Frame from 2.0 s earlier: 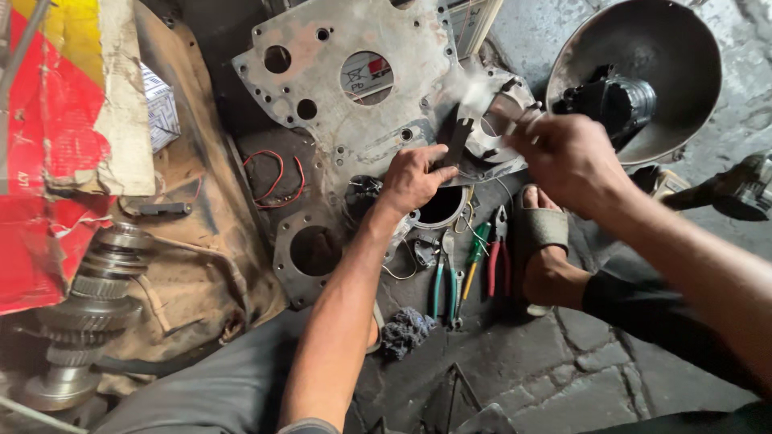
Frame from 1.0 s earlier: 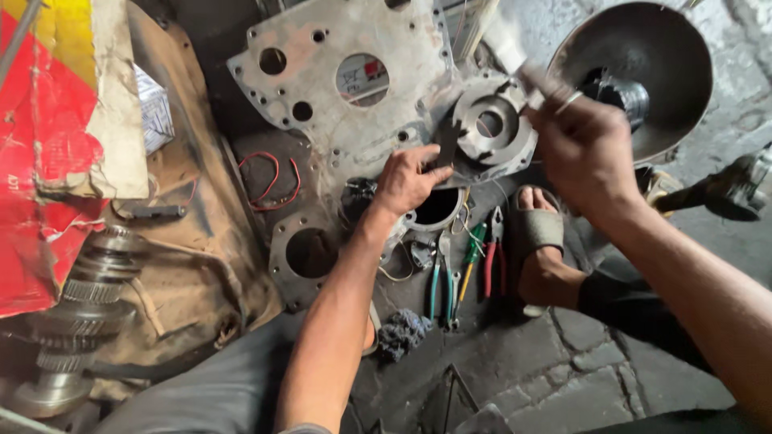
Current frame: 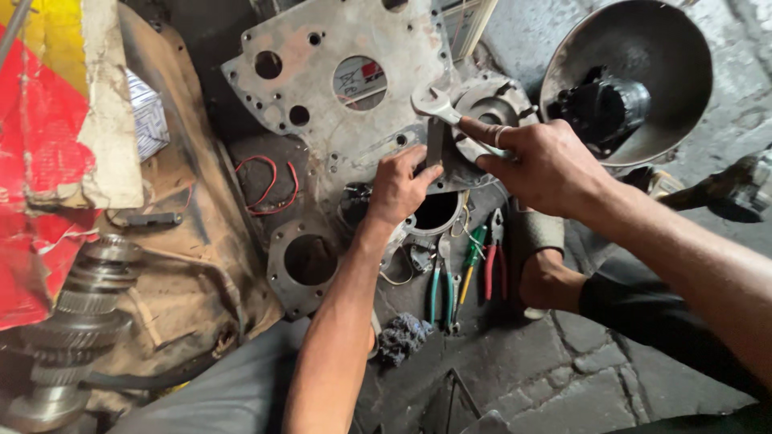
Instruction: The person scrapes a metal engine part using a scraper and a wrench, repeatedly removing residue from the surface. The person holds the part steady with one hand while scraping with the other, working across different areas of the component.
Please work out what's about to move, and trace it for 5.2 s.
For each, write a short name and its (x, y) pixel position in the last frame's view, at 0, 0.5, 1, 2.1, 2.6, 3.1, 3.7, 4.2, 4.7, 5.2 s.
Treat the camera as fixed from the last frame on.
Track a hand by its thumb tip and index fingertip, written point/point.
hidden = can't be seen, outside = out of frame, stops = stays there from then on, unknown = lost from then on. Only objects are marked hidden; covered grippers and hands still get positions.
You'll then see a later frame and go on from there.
silver open-end wrench: (482, 137) (481, 139) (480, 132) (479, 136) (492, 120) (495, 129) (492, 124) (494, 110) (509, 92) (490, 119)
right hand: (485, 163)/(469, 120) (491, 169)/(476, 128) (487, 158)/(478, 114) (487, 162)/(483, 129) (490, 145)/(497, 144) (489, 149)/(504, 153) (494, 149)/(499, 139) (490, 129)/(488, 109) (480, 160)/(480, 137) (488, 144)/(502, 145)

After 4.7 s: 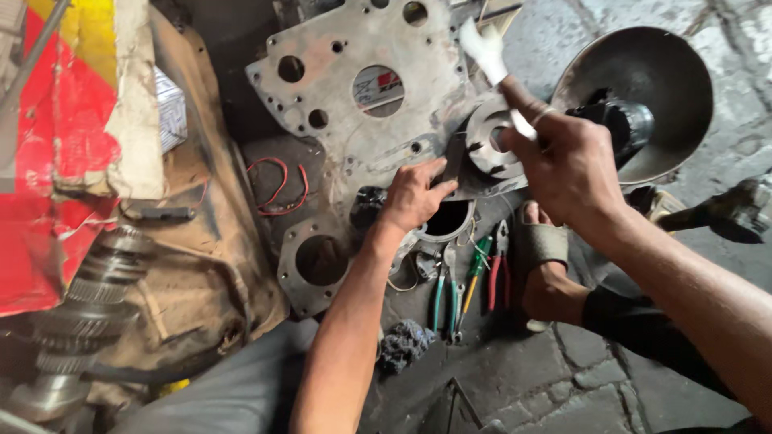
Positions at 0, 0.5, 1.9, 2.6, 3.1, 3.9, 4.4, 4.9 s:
silver open-end wrench: (517, 111) (498, 136) (473, 153) (477, 162) (478, 162) (509, 101) (516, 137) (542, 211)
flat notched metal scraper blade: (454, 160) (446, 166) (442, 167) (445, 171) (447, 171) (444, 163) (451, 162) (405, 142)
left hand: (454, 186)/(442, 162) (452, 186)/(441, 162) (450, 186)/(447, 178) (454, 188)/(447, 178) (455, 186)/(448, 178) (451, 190)/(445, 182) (455, 184)/(447, 173) (430, 161)/(426, 172)
right hand: (490, 174)/(489, 152) (497, 159)/(509, 160) (473, 173)/(464, 148) (482, 181)/(481, 164) (477, 178)/(470, 163) (506, 141)/(500, 118) (516, 164)/(527, 155) (558, 180)/(539, 180)

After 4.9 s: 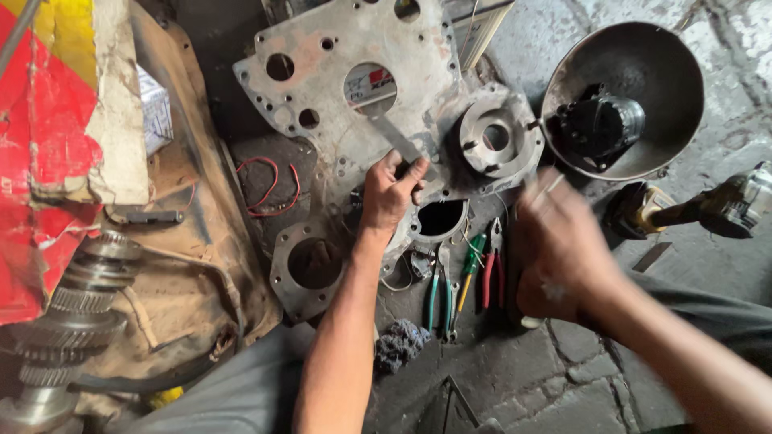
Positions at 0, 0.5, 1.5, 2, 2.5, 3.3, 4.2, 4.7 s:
silver open-end wrench: (537, 211) (476, 258) (472, 270) (470, 253) (495, 164) (483, 145) (487, 141) (490, 149)
flat notched metal scraper blade: (399, 141) (397, 141) (391, 139) (415, 155) (445, 165) (437, 162) (442, 163) (450, 158)
left hand: (424, 161)/(420, 171) (428, 160)/(425, 166) (426, 159)/(424, 167) (434, 168)/(430, 167) (448, 181)/(435, 166) (442, 181)/(431, 164) (447, 180)/(435, 163) (447, 182)/(437, 165)
right hand: (553, 180)/(534, 180) (477, 253)/(465, 281) (472, 245)/(461, 265) (464, 250)/(464, 269) (496, 182)/(491, 166) (483, 165)/(484, 164) (482, 163)/(484, 158) (485, 162)/(480, 148)

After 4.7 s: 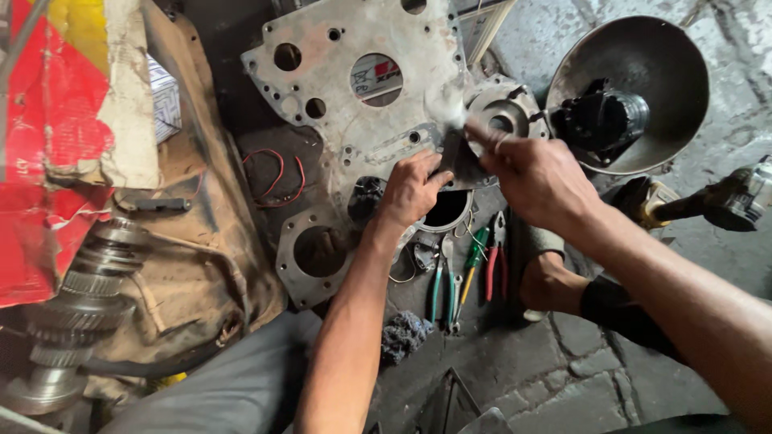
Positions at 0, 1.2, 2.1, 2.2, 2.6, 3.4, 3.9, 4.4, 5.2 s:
silver open-end wrench: (489, 142) (489, 150) (476, 108) (463, 119) (466, 168) (456, 130) (519, 161) (545, 132) (528, 135)
flat notched metal scraper blade: (449, 154) (446, 160) (404, 167) (417, 174) (437, 175) (435, 172) (450, 159) (472, 155) (471, 148)
left hand: (445, 178)/(436, 161) (450, 179)/(440, 160) (427, 177)/(422, 189) (438, 180)/(426, 200) (451, 179)/(439, 188) (451, 182)/(437, 198) (458, 176)/(440, 165) (467, 179)/(462, 160) (459, 178)/(452, 159)
right hand: (483, 156)/(479, 142) (487, 163)/(486, 151) (479, 129)/(476, 118) (465, 139)/(454, 119) (467, 178)/(485, 178) (459, 174)/(459, 166) (523, 183)/(503, 146) (556, 160)/(544, 127) (528, 170)/(508, 111)

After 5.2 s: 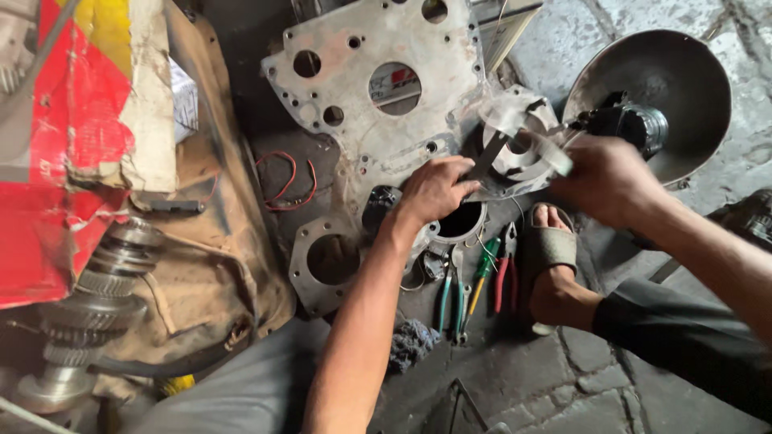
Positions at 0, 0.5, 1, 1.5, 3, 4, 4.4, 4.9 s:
silver open-end wrench: (549, 149) (560, 133) (540, 133) (530, 138) (518, 141) (511, 161) (519, 153) (499, 170)
flat notched metal scraper blade: (487, 158) (447, 137) (467, 157) (470, 156) (461, 159) (460, 161) (460, 161) (455, 167)
left hand: (473, 188)/(467, 168) (465, 165)/(460, 166) (471, 177)/(459, 165) (471, 176)/(460, 162) (466, 177)/(455, 162) (460, 182)/(450, 168) stops
right hand: (546, 185)/(528, 123) (570, 170)/(552, 117) (554, 168)/(540, 136) (541, 178)/(533, 158) (537, 178)/(518, 151) (532, 192)/(510, 155) (526, 192)/(516, 175) (523, 195)/(494, 147)

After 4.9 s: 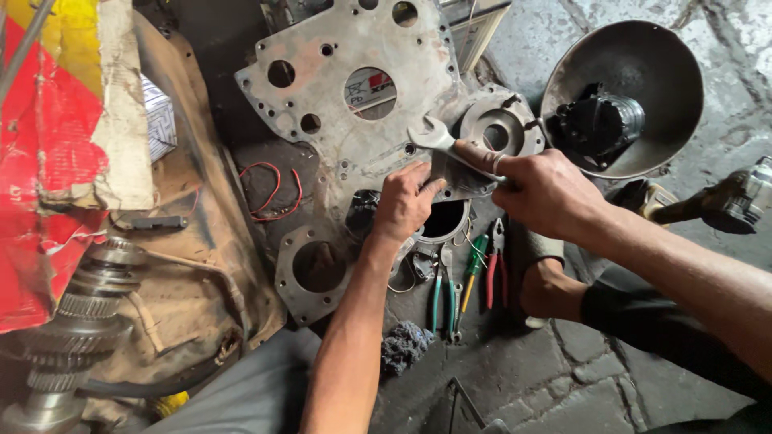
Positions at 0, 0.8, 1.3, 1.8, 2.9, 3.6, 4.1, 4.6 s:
silver open-end wrench: (479, 166) (488, 152) (492, 156) (488, 166) (496, 157) (484, 169) (474, 174) (471, 175)
right hand: (504, 190)/(473, 144) (504, 190)/(496, 164) (506, 194)/(496, 174) (507, 197)/(480, 148) (501, 195)/(492, 175) (496, 200)/(462, 144) (488, 196)/(451, 144) (488, 199)/(460, 154)

